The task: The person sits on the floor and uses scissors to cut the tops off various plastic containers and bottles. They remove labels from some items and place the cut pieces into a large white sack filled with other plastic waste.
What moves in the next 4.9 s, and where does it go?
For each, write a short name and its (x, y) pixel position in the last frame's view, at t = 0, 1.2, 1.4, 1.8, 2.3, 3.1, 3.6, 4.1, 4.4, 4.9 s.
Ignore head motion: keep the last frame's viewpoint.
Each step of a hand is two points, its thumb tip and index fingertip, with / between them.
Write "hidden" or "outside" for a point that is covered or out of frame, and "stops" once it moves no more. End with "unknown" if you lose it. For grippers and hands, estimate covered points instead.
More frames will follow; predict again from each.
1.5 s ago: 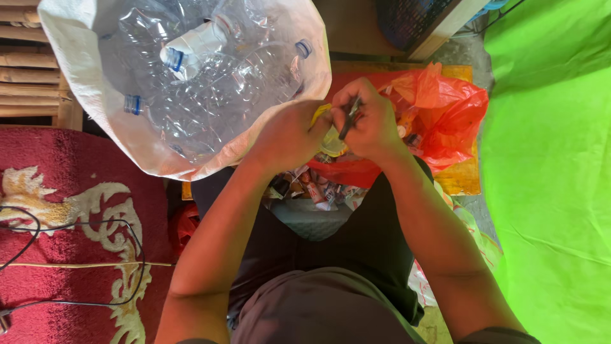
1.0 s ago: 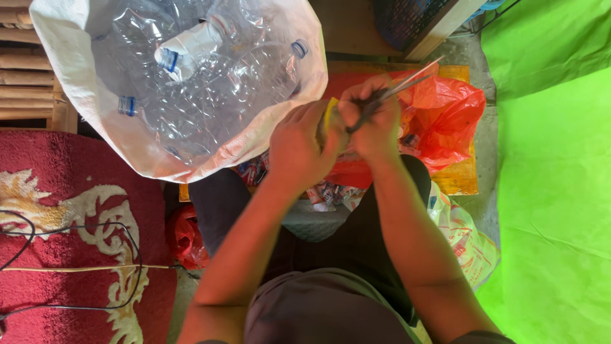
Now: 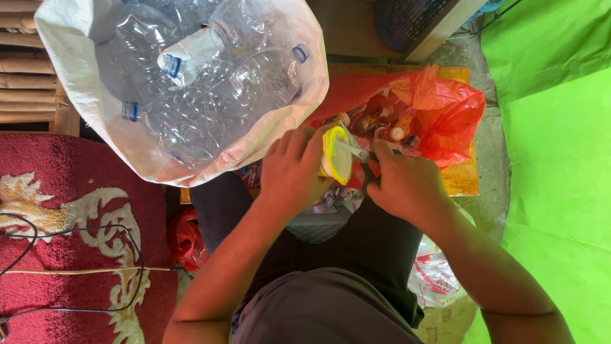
black-handled scissors: (363, 155) (358, 157) (355, 158) (385, 141) (299, 184) hidden hidden hidden hidden hidden
yellow plastic cup: (334, 155) (327, 175) (322, 169) (301, 152) (266, 134) (268, 146) (277, 145) (293, 134) (290, 120) (284, 111)
left hand: (330, 174)/(324, 128) (325, 209)/(345, 163) (322, 202)/(340, 151) (318, 176)/(316, 140) (278, 155)/(270, 119) (275, 175)/(261, 126) (279, 164)/(270, 126) (291, 147)/(299, 134) (298, 150)/(296, 122) (292, 133)/(296, 128)
right hand: (367, 176)/(377, 147) (381, 158)/(381, 152) (354, 180)/(370, 167) (368, 152)/(371, 146) (297, 195)/(304, 182) (272, 170)/(277, 160) (310, 134)/(309, 123) (283, 155)/(289, 111) (284, 142)/(293, 91) (286, 95)/(285, 102)

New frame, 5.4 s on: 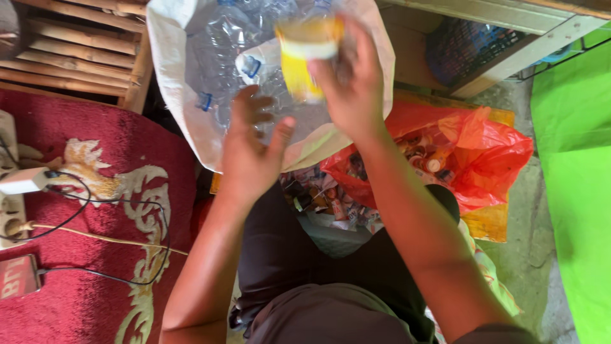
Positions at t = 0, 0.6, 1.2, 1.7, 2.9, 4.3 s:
yellow plastic cup: (308, 59) (276, 31) stops
red and white plastic cup: hidden hidden hidden hidden (400, 171) (385, 175)
left hand: (293, 123)/(254, 87) (266, 140)/(237, 108) (380, 191)/(383, 182) (405, 193)/(401, 181) (409, 171)/(406, 170) (397, 196)/(400, 156)
right hand: (314, 67)/(339, 22) (303, 67)/(310, 43) (405, 174)/(409, 169) (435, 188)/(455, 168) (402, 194)/(412, 188) (393, 168)/(397, 162)

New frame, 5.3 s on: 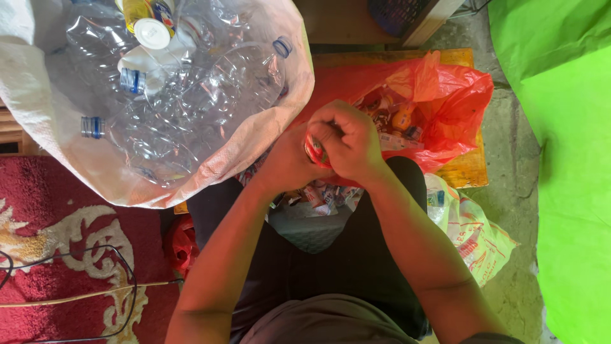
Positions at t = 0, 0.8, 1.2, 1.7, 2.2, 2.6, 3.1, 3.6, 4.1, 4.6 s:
red and white plastic cup: (317, 150) (323, 157) (322, 163) (321, 161) (322, 192) (323, 204) (332, 181) (338, 179) (334, 162) (325, 162)
left hand: (337, 169)/(332, 134) (335, 179)/(330, 139) (336, 160)/(323, 127) (339, 173)/(331, 131) (329, 216)/(345, 172) (327, 228)/(359, 197) (342, 200)/(331, 143) (341, 192)/(334, 155) (348, 175)/(321, 138) (341, 182)/(323, 141)
right hand: (317, 128)/(318, 128) (327, 184)/(319, 173) (317, 164)/(329, 164) (328, 180)/(338, 174) (337, 193)/(333, 168) (340, 199)/(336, 186) (342, 163)/(346, 151) (346, 144)/(350, 152) (354, 130)/(352, 140) (329, 126)/(328, 135)

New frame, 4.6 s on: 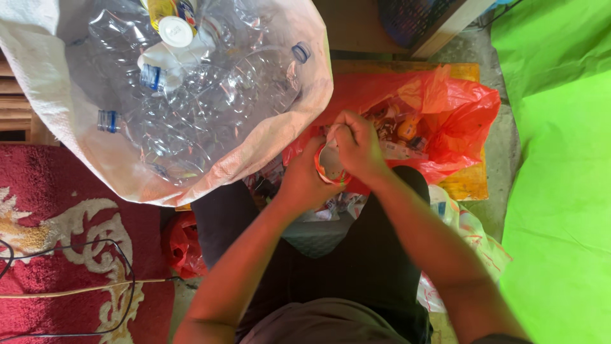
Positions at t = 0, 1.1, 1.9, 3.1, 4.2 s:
red and white plastic cup: (331, 163) (355, 132) (351, 122) (269, 86) (55, 61)
left hand: (347, 183)/(331, 142) (359, 167)/(347, 144) (338, 149)/(328, 130) (260, 134)/(237, 111) (159, 93)/(112, 35)
right hand: (338, 127)/(336, 137) (375, 105)/(366, 115) (406, 112)/(370, 99) (353, 128)/(351, 106) (155, 70)/(146, 47)

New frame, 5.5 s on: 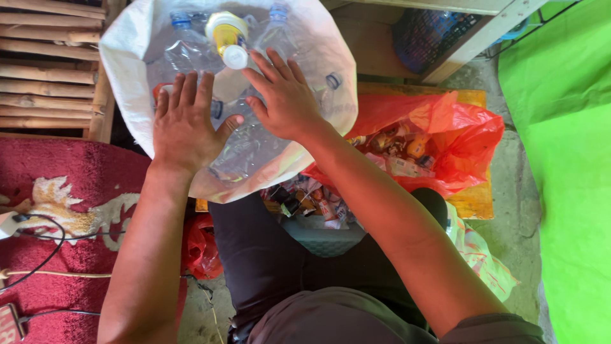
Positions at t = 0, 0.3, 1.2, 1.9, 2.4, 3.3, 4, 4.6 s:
green bottle with yellow label: hidden hidden hidden hidden (375, 118) (385, 155) (384, 168) (377, 159)
left hand: (244, 118)/(205, 70) (285, 144)/(277, 130) (358, 138)/(351, 135) (371, 138)/(357, 130) (377, 119)/(361, 109) (383, 178)/(372, 155) (385, 171)/(387, 159) (378, 176)/(378, 142)
right hand: (250, 100)/(247, 70) (291, 119)/(288, 97) (385, 150)/(388, 135) (376, 154)/(384, 132) (371, 156)/(381, 135) (387, 141)/(387, 139) (408, 165)/(406, 144) (389, 168)/(403, 141)

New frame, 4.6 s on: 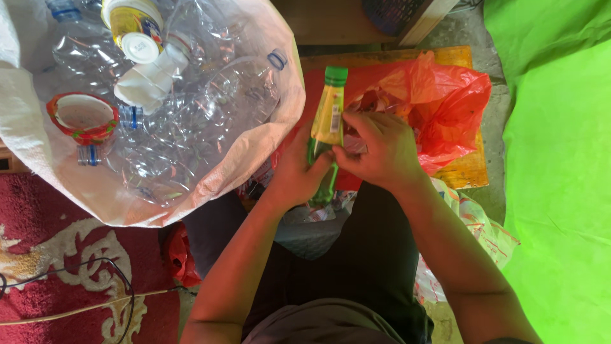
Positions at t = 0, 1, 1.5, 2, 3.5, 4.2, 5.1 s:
green bottle with yellow label: (327, 137) (313, 138) hidden hidden hidden (284, 211) (307, 165)
left hand: (329, 156)/(325, 118) (313, 168)/(301, 138) (271, 175)/(267, 175) (233, 181)/(231, 185) (273, 131)/(267, 126) (288, 186)/(284, 172) (311, 174)/(316, 154)
right hand: (338, 145)/(346, 114) (299, 181)/(301, 169) (275, 189)/(275, 183) (270, 181)/(271, 178) (275, 165)/(272, 168) (286, 169)/(282, 181) (348, 131)/(343, 118)

